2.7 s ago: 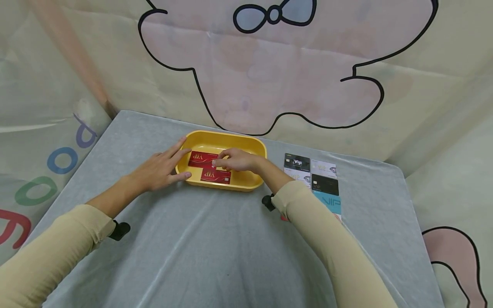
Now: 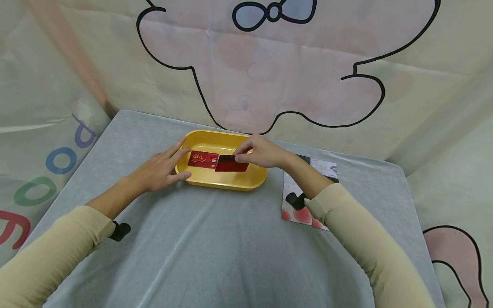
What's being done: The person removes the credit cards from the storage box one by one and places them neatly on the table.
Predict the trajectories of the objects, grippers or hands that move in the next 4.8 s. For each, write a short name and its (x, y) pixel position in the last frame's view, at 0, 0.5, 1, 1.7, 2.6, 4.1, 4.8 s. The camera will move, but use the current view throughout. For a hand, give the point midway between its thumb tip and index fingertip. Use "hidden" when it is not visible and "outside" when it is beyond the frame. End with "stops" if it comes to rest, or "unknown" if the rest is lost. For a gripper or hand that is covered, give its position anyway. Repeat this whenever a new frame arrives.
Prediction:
red VIP card: (231, 163) (260, 150) (295, 152) (299, 167) (294, 207) (296, 235) (296, 234)
right hand: (237, 159) (270, 146) (295, 152) (307, 163) (301, 203) (299, 229) (299, 228)

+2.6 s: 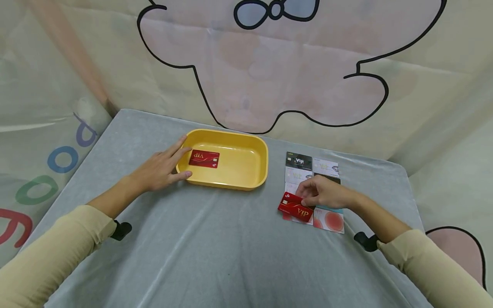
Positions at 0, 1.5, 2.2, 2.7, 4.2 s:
red VIP card: (296, 207) (298, 236) (298, 235) (298, 233) (294, 235)
right hand: (303, 203) (300, 229) (301, 228) (300, 228) (295, 195)

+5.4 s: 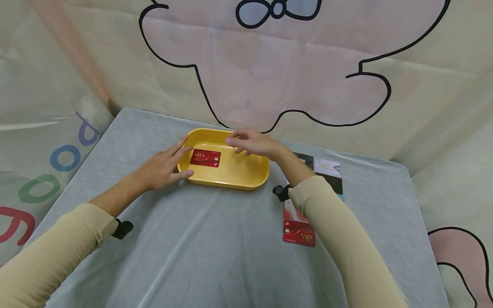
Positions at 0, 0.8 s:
right hand: (229, 141) (213, 142)

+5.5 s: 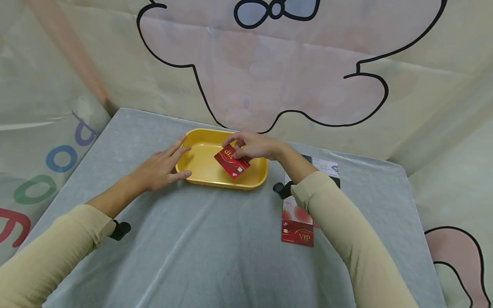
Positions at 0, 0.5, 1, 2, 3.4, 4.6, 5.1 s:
red VIP card: (232, 161) (268, 157) (295, 165) (327, 203) (332, 239) stops
right hand: (231, 152) (268, 146) (298, 153) (333, 189) (349, 235) (342, 237) (343, 237)

